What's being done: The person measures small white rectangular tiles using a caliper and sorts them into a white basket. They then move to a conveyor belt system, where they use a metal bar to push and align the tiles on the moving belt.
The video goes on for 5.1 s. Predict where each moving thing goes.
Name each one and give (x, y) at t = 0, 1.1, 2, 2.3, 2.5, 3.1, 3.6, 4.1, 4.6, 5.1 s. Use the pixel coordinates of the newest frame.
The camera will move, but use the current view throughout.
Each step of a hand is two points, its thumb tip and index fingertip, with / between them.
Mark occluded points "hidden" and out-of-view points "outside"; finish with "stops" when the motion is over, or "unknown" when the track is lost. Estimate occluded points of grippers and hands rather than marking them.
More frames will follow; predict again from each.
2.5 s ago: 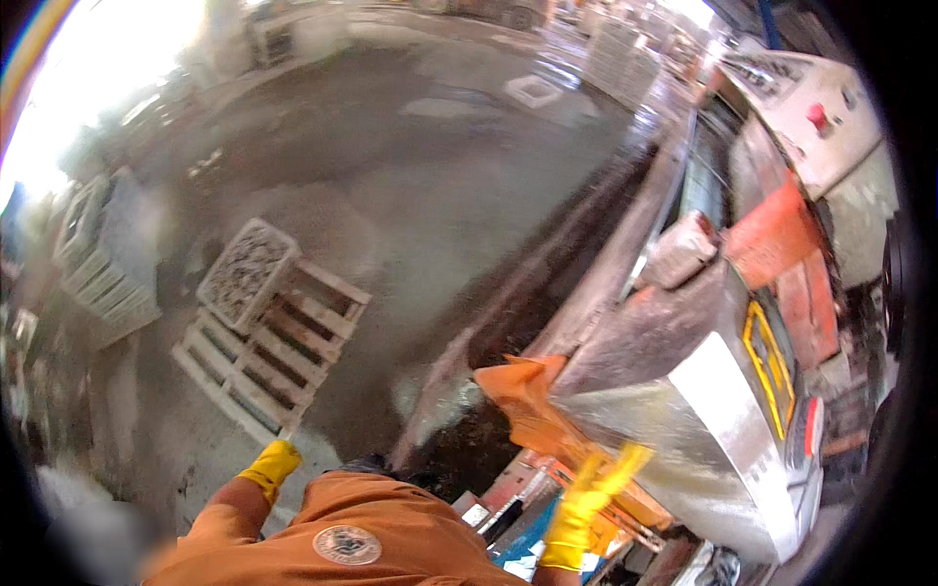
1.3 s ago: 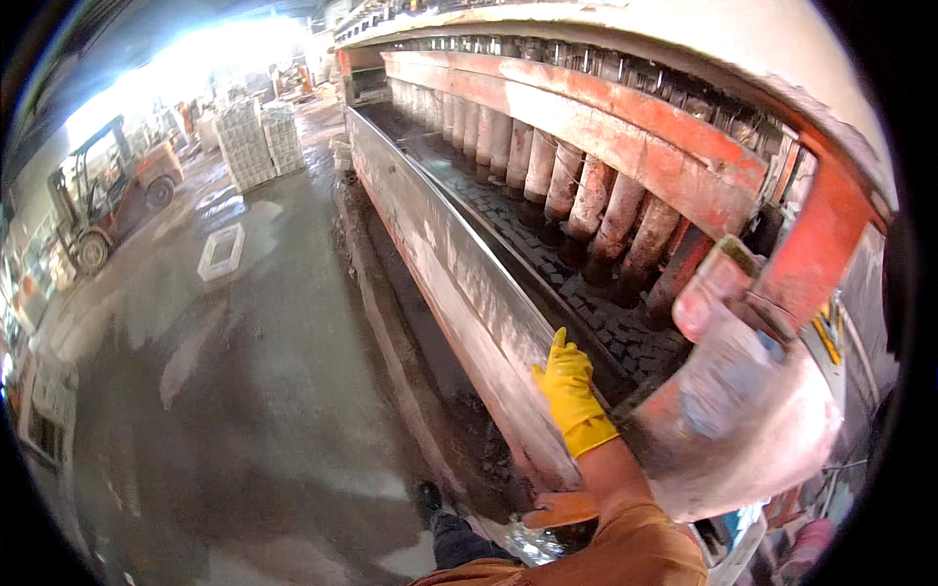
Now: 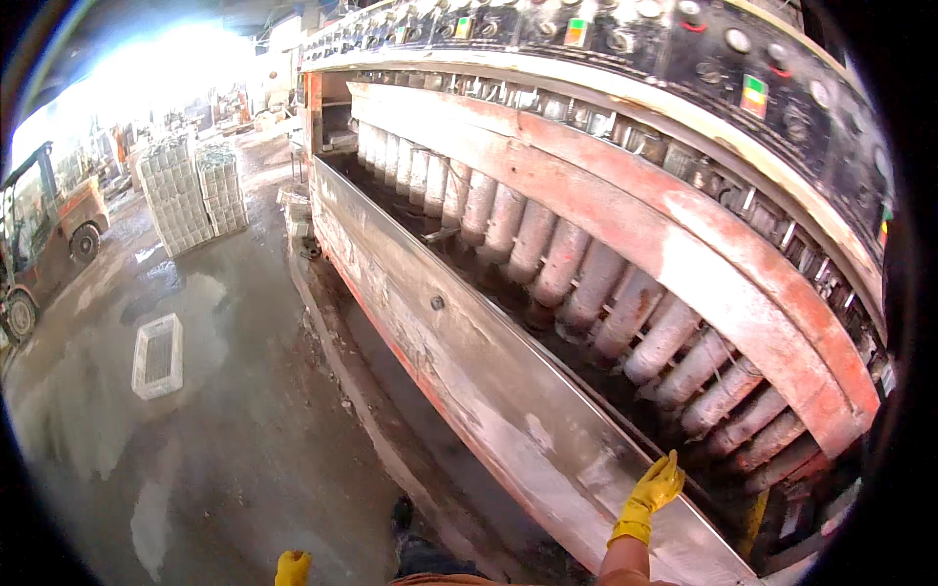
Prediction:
left hand: (313, 552)/(308, 549) (211, 384)/(209, 394) (242, 263)/(243, 267) (294, 196)/(296, 192) (326, 179)/(329, 176) (337, 186)/(336, 188) (341, 183)/(342, 183) (343, 184)/(345, 183) (350, 181)/(353, 180) (357, 181)/(360, 180)
right hand: (663, 456)/(673, 448) (387, 249)/(403, 241) (338, 210)/(353, 218) (338, 204)/(350, 209) (356, 207)/(364, 212) (382, 225)/(387, 234) (390, 221)/(388, 231) (390, 217)/(390, 226) (402, 213)/(403, 223) (410, 210)/(413, 220)

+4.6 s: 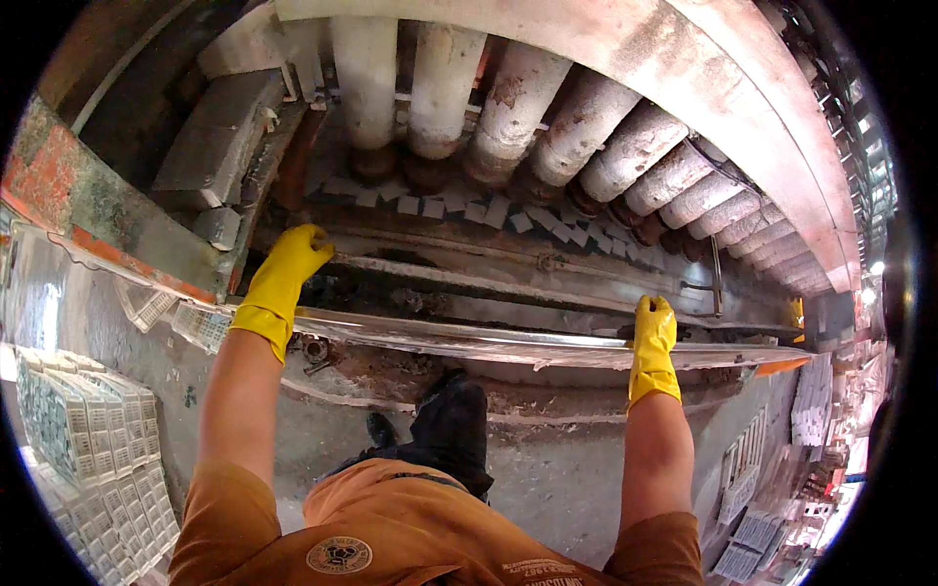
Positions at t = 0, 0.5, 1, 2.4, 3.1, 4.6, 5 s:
left hand: (330, 250)/(319, 234) (336, 227)/(325, 214) (339, 219)/(328, 206) (329, 269)/(319, 255) (325, 298)/(314, 281) (323, 275)/(315, 261) (327, 263)/(318, 250)
right hand: (645, 294)/(646, 304) (639, 269)/(646, 280) (638, 261)/(647, 270) (638, 314)/(641, 322) (634, 346)/(637, 351) (635, 323)/(641, 328) (636, 308)/(644, 313)

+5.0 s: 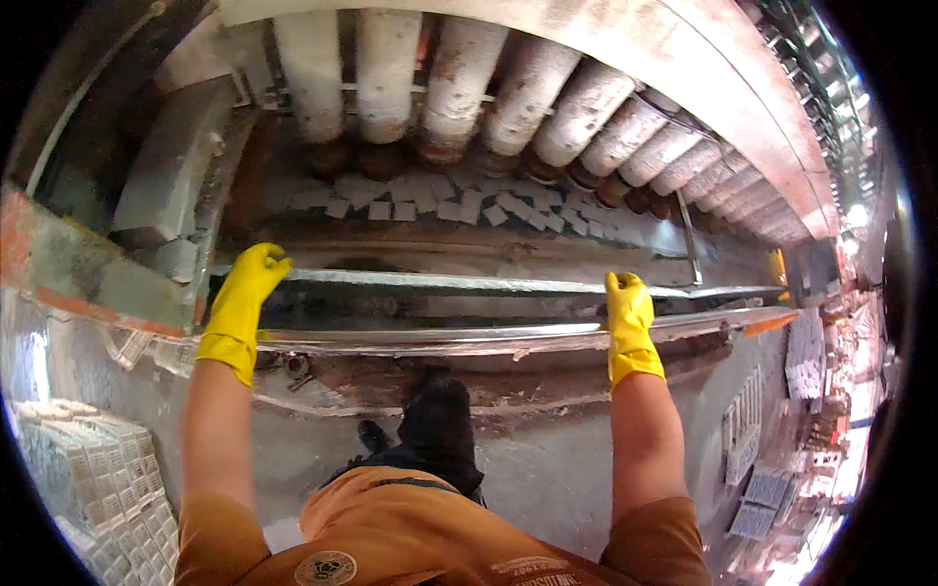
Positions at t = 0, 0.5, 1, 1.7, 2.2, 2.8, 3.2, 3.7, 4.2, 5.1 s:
left hand: (286, 264)/(276, 253) (286, 251)/(275, 239) (291, 227)/(281, 216) (294, 218)/(282, 207) (290, 250)/(277, 237) (287, 264)/(275, 253) (287, 282)/(274, 267) (287, 301)/(277, 287) (288, 302)/(279, 287) (287, 281)/(275, 267)
right hand: (610, 274)/(619, 279) (609, 261)/(618, 268) (607, 235)/(617, 242) (605, 227)/(615, 235) (610, 258)/(618, 266) (613, 274)/(620, 280) (613, 290)/(620, 296) (611, 311)/(620, 315) (609, 316)/(618, 320) (612, 292)/(621, 296)

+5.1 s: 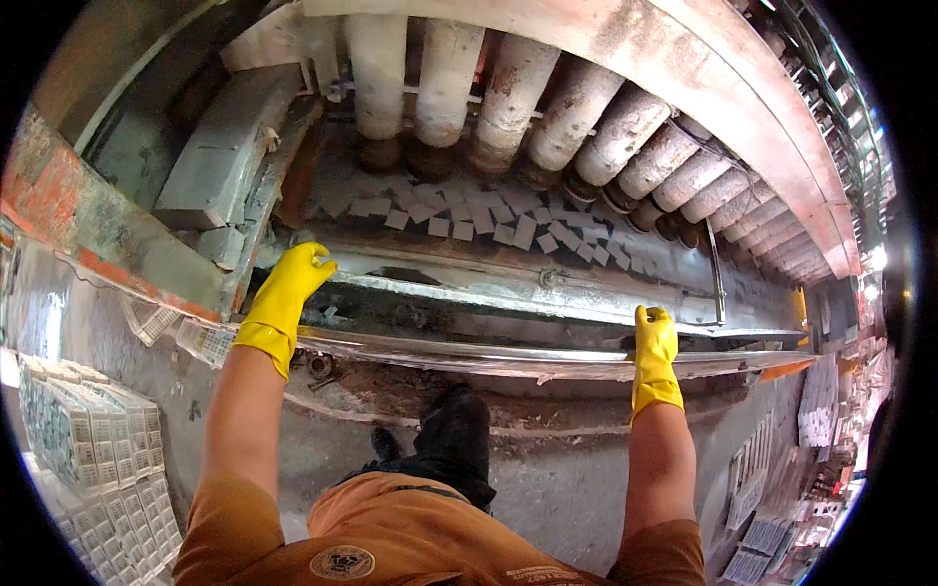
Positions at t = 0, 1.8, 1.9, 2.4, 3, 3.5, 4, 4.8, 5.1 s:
left hand: (334, 266)/(322, 253) (344, 207)/(332, 197) (344, 207)/(333, 195) (333, 216)/(325, 208) (337, 230)/(329, 224) (338, 235)/(330, 217) (352, 225)/(343, 204) (350, 243)/(363, 221) (353, 245)/(363, 218)
right hand: (640, 308)/(647, 314) (640, 245)/(648, 254) (637, 242)/(645, 251) (638, 264)/(646, 271) (620, 281)/(626, 280) (589, 328)/(600, 312) (588, 344)/(597, 327) stops

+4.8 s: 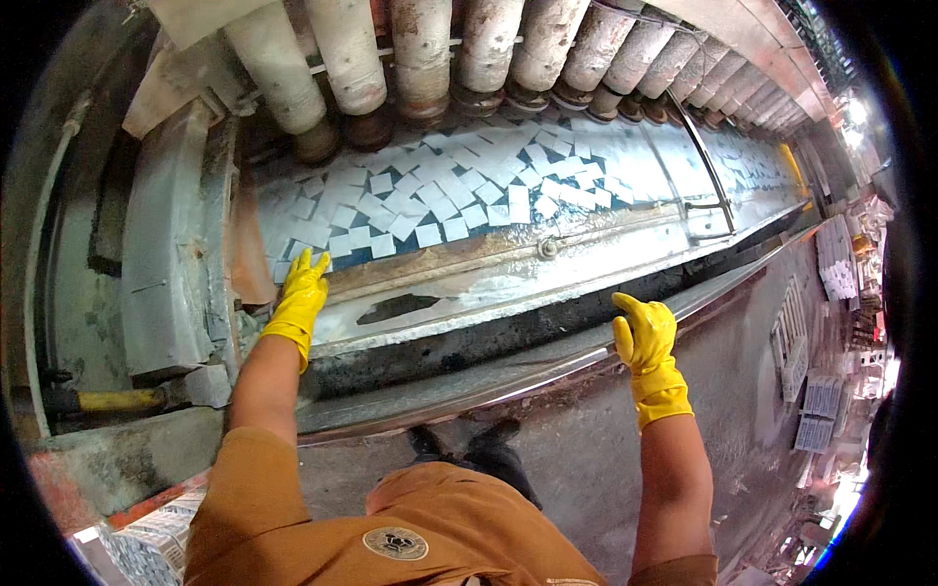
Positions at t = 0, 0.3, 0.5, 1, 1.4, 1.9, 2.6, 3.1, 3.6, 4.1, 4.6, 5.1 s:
left hand: (322, 284)/(326, 255) (327, 285)/(325, 252) (326, 279)/(320, 246) (553, 386)/(561, 330) (570, 347)/(569, 298) (585, 356)/(571, 294) (732, 283)/(746, 256) (747, 235)/(767, 218) (752, 212)/(769, 192) (795, 227)/(803, 206) (805, 222)/(812, 205) (800, 211)/(806, 200)
right hand: (612, 318)/(619, 294) (612, 317)/(619, 295) (607, 317)/(616, 294) (599, 312)/(612, 297) (601, 315)/(611, 294) (631, 543)/(631, 545) (694, 461)/(695, 454) (668, 499)/(658, 501) (745, 433)/(739, 437) (760, 400)/(755, 404) (785, 370)/(781, 374) (813, 327)/(811, 329)

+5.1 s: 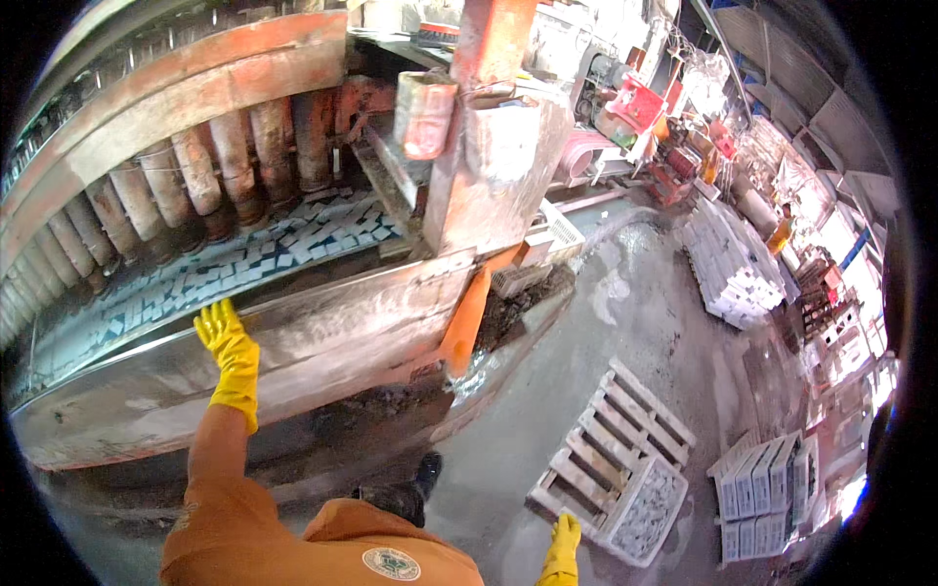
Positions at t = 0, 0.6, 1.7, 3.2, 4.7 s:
bunch of small white rectangular tiles: hidden hidden (538, 174) (537, 157) (524, 151)
left hand: (242, 323)/(221, 298) (231, 349)/(207, 324) (519, 259)/(504, 240) (447, 202)/(427, 192) (451, 202)/(430, 192)
right hand: (558, 518)/(564, 516) (569, 455)/(576, 454) (628, 413)/(627, 420) (535, 212)/(532, 205) (483, 180)/(479, 171)

